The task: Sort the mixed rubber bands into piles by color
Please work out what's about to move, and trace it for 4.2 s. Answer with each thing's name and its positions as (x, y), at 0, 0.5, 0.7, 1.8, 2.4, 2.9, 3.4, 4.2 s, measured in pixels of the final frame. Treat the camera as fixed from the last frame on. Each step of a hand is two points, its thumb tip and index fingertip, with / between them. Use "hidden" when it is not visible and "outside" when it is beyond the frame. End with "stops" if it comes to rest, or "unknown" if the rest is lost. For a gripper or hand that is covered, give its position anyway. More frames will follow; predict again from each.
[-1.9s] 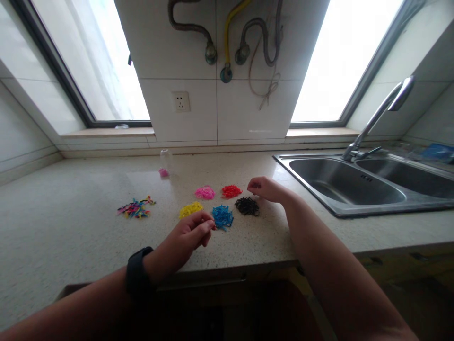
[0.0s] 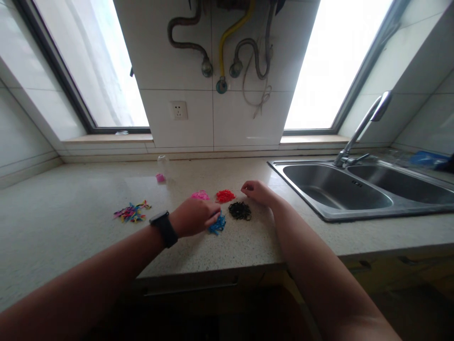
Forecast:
yellow rubber band: hidden hidden hidden hidden (137, 218) (142, 213) (207, 186) (221, 191)
left hand: (219, 216)/(214, 218) (190, 253)/(189, 258) (192, 256)/(190, 258) (195, 271)/(189, 269) (195, 271)/(189, 269) (194, 271)/(188, 268) (193, 269)/(187, 269) (193, 267)/(187, 269)
right hand: (242, 191)/(241, 192) (242, 192)/(242, 193) (242, 192)/(243, 194) (148, 214)/(145, 215) (140, 216)/(138, 216) (147, 211)/(147, 212) (207, 186)/(209, 187) (222, 191)/(223, 191)

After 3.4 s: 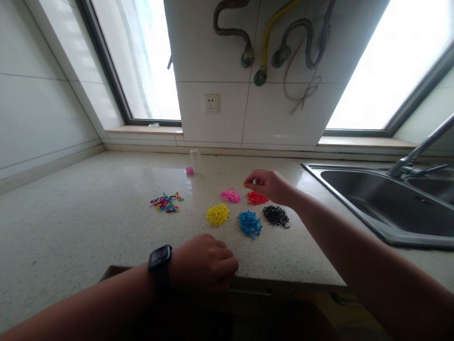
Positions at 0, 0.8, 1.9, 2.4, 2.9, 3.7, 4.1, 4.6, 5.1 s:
yellow rubber band: (244, 186) (260, 193) (259, 194) (230, 210) (225, 209) hidden hidden hidden hidden
left hand: (233, 274)/(226, 273) (233, 272)/(226, 273) (233, 271)/(226, 273) (232, 271)/(227, 273) (232, 272)/(226, 273) (230, 270)/(223, 272) (202, 217)/(200, 219) (171, 204)/(173, 204) (169, 206)/(168, 208)
right hand: (245, 186)/(245, 187) (262, 193)/(262, 193) (261, 195)/(263, 195) (233, 211)/(232, 211) (228, 210)/(227, 209) (281, 182)/(280, 184) (279, 186)/(278, 188) stops

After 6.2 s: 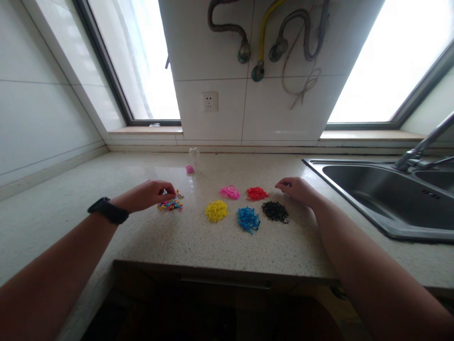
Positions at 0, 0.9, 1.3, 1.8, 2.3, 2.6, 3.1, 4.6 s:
blue rubber band: (176, 197) (220, 212) (233, 213) (249, 223) hidden hidden hidden hidden
left hand: (177, 197)/(174, 198) (219, 214)/(217, 213) (223, 218)/(228, 213) (229, 241)/(248, 223) (244, 264)/(261, 235) (245, 261)/(260, 235) (245, 258)/(257, 235) (238, 286)/(231, 278)
right hand: (277, 185)/(276, 188) (277, 187)/(276, 189) (276, 187)/(275, 190) (275, 188)/(274, 191) (275, 188)/(273, 190) (274, 188)/(272, 189) (274, 188)/(272, 184) (192, 204)/(189, 204)

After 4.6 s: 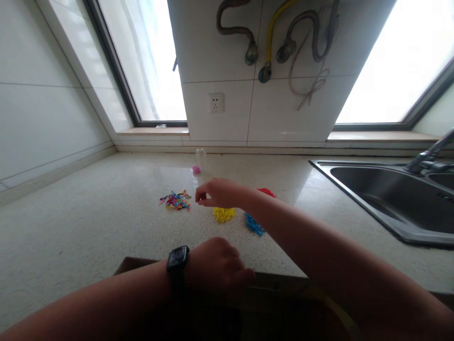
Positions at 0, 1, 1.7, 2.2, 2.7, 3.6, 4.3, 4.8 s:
red rubber band: hidden (191, 204) (198, 200) (267, 183) (274, 179) stops
right hand: (200, 204)/(197, 204) (193, 205)/(194, 205) (202, 198)/(202, 201) (270, 182)/(269, 185) (280, 180)/(277, 182) stops

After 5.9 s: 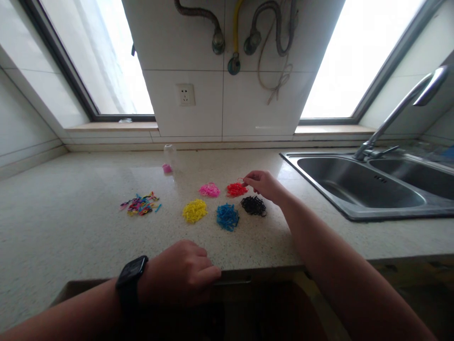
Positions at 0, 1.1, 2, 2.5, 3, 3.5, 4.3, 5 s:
blue rubber band: (158, 207) (158, 207) (158, 207) (158, 207) (158, 207) (158, 207) (163, 206) (202, 219)
left hand: (209, 278)/(207, 282) (210, 280)/(207, 283) (209, 279)/(208, 283) (209, 279)/(207, 282) (201, 262)/(201, 265) (156, 204)/(156, 204) (161, 207)/(160, 208) (196, 224)/(195, 226)
right hand: (243, 180)/(243, 183) (235, 186)/(237, 188) (247, 182)/(247, 184) (251, 179)/(249, 182) stops

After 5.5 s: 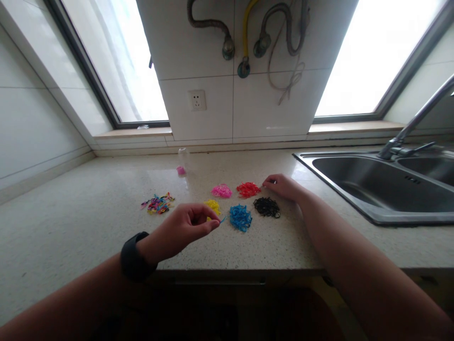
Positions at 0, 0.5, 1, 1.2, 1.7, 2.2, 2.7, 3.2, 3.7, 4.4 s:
blue rubber band: (222, 220) (233, 229) (234, 220) hidden hidden hidden hidden hidden hidden hidden
left hand: (218, 224)/(216, 226) (230, 233)/(231, 232) (230, 222)/(232, 220) (218, 217)/(221, 214) (165, 185)/(168, 185) (145, 188)/(147, 190) (147, 189)/(150, 192) stops
right hand: (264, 184)/(264, 185) (264, 185)/(263, 186) (264, 185)/(262, 186) (264, 185)/(263, 186) (265, 185)/(264, 186) (261, 180)/(260, 181) (197, 193)/(195, 193) (177, 197)/(178, 196) stops

